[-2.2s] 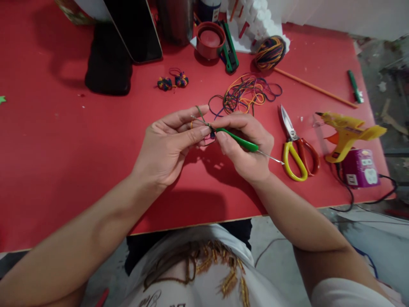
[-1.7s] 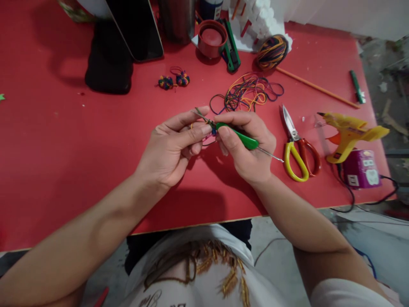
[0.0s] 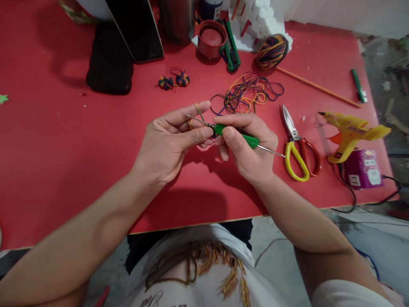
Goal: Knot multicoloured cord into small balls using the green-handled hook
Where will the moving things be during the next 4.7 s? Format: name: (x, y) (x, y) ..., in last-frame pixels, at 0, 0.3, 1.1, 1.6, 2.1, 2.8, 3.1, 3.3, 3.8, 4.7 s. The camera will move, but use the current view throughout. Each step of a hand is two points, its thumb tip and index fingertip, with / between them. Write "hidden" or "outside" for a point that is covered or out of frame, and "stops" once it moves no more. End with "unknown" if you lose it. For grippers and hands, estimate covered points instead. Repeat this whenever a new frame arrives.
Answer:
green-handled crochet hook: (236, 136) (237, 136) (230, 140) (236, 138) (248, 136) (265, 142) (263, 141) (256, 139) (237, 131) (254, 140)
multicoloured cord with partly knotted ball: (212, 131) (210, 129) (208, 127) (205, 127) (200, 125) (199, 152) (201, 159) (204, 154) (208, 136) (209, 145)
left hand: (218, 129)/(212, 105) (217, 126)/(207, 102) (216, 125)/(204, 97) (215, 123)/(200, 98) (211, 127)/(199, 93) (206, 151)/(210, 126) (212, 158)/(218, 132) (215, 153)/(219, 125) (216, 136)/(215, 108) (211, 145)/(215, 121)
right hand: (221, 136)/(216, 120) (221, 137)/(215, 120) (213, 139)/(207, 124) (216, 142)/(212, 123) (227, 136)/(220, 126) (241, 153)/(236, 137) (254, 144)/(237, 142) (249, 136)/(232, 139) (230, 123)/(219, 121) (233, 139)/(229, 143)

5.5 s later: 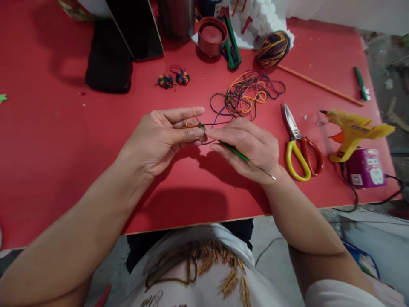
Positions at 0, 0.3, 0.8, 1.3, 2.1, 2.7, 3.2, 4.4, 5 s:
green-handled crochet hook: (233, 149) (221, 152) (218, 151) (215, 152) (237, 145) (249, 136) (246, 132) stops
multicoloured cord with partly knotted ball: (203, 131) (202, 126) (203, 125) (204, 125) (203, 130) (205, 139) (209, 139) (211, 131) (212, 135)
left hand: (210, 131)/(205, 111) (209, 127)/(205, 108) (209, 127)/(200, 101) (212, 127)/(202, 105) (208, 131)/(205, 106) (209, 139)/(211, 117) (218, 137)/(216, 111) (218, 136)/(217, 111) (221, 133)/(217, 111)
right hand: (214, 149)/(204, 135) (211, 142)/(201, 132) (206, 143)/(200, 129) (204, 144)/(199, 130) (218, 137)/(209, 136) (225, 135)/(223, 137) (228, 130)/(223, 130) (230, 126)/(224, 125) (234, 126)/(224, 128)

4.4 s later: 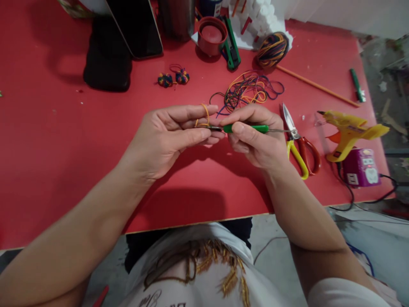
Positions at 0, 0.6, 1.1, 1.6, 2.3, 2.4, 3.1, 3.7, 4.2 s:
green-handled crochet hook: (245, 129) (245, 131) (247, 126) (243, 125) (230, 139) (227, 141) (240, 135) (255, 136) (260, 138)
multicoloured cord with partly knotted ball: (212, 130) (213, 134) (214, 128) (214, 124) (207, 121) (207, 121) (203, 122) (199, 130) (199, 158)
left hand: (219, 135)/(217, 110) (221, 132)/(217, 110) (215, 124)/(220, 106) (219, 124)/(216, 101) (212, 118)/(204, 99) (214, 120)/(204, 101) (209, 120)/(205, 96) (207, 123)/(205, 106) (210, 156)/(216, 140)
right hand: (230, 125)/(224, 125) (234, 125)/(224, 127) (240, 114)/(227, 119) (236, 109)/(225, 115) (212, 135)/(210, 126) (211, 137)/(204, 127) (224, 134)/(215, 119) (238, 131)/(229, 124) (249, 138)/(237, 137)

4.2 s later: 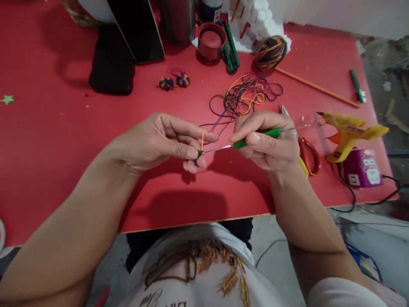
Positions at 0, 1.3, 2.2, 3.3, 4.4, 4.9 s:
green-handled crochet hook: (256, 138) (253, 136) (229, 148) (214, 151) (245, 134) (239, 129)
multicoloured cord with partly knotted ball: (198, 158) (210, 145) (203, 130) (203, 125) (202, 137) (210, 134)
left hand: (208, 156)/(215, 140) (212, 142)/(217, 125) (207, 132)/(208, 118) (212, 126)/(204, 108) (209, 132)/(210, 121) (214, 135)/(217, 114)
right hand: (245, 138)/(234, 138) (231, 134)/(230, 137) (210, 149)/(198, 138) (203, 144)/(198, 128) (226, 131)/(224, 133) (229, 118)/(221, 125)

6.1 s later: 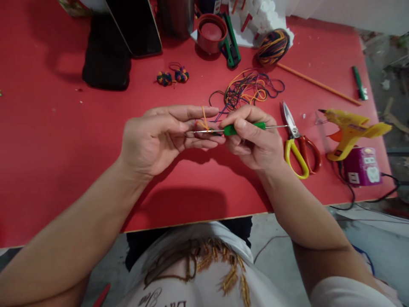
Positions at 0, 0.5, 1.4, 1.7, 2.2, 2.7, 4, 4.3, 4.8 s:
green-handled crochet hook: (244, 129) (244, 136) (245, 131) (247, 131) (249, 124) (243, 129) (235, 139) (241, 139) (255, 142)
multicoloured cord with partly knotted ball: (213, 133) (213, 146) (211, 139) (213, 140) (215, 126) (209, 127) (199, 122) (197, 121) (191, 127)
left hand: (197, 121)/(218, 112) (220, 137)/(221, 132) (213, 114)/(220, 127) (216, 125)/(221, 128) (215, 124)/(218, 110) (212, 122)/(213, 105) (207, 115)/(207, 96) (206, 112)/(207, 95) (200, 120)/(205, 104)
right hand: (235, 115)/(225, 126) (233, 127)/(226, 139) (233, 123)/(226, 128) (235, 120)/(227, 129) (237, 112)/(231, 115) (231, 118)/(224, 118) (217, 140)/(210, 123) (220, 140)/(214, 123) (228, 140)/(219, 127)

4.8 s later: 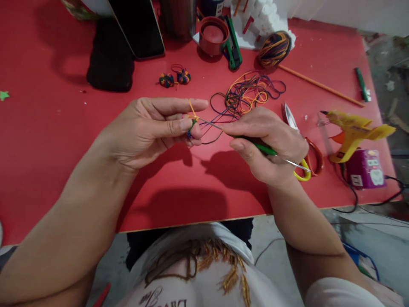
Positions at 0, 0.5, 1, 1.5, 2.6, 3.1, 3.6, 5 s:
green-handled crochet hook: (256, 143) (267, 144) (246, 130) (241, 133) (244, 130) (233, 138) (235, 135) (222, 99)
multicoloured cord with partly knotted ball: (192, 128) (189, 154) (212, 130) (214, 130) (219, 134) (211, 145) (216, 147) (213, 128)
left hand: (201, 121)/(206, 106) (199, 150)/(212, 140) (220, 125)/(222, 106) (225, 131)/(221, 114) (208, 106)/(215, 117) (218, 124)/(211, 142) (227, 142)/(216, 155) (210, 121)/(208, 125)
right hand: (229, 141)/(220, 128) (245, 148)/(238, 138) (239, 118)/(227, 117) (217, 130)/(220, 121) (220, 129)/(226, 119) (207, 140)/(210, 133) (212, 139)/(209, 133) (212, 129)/(217, 132)

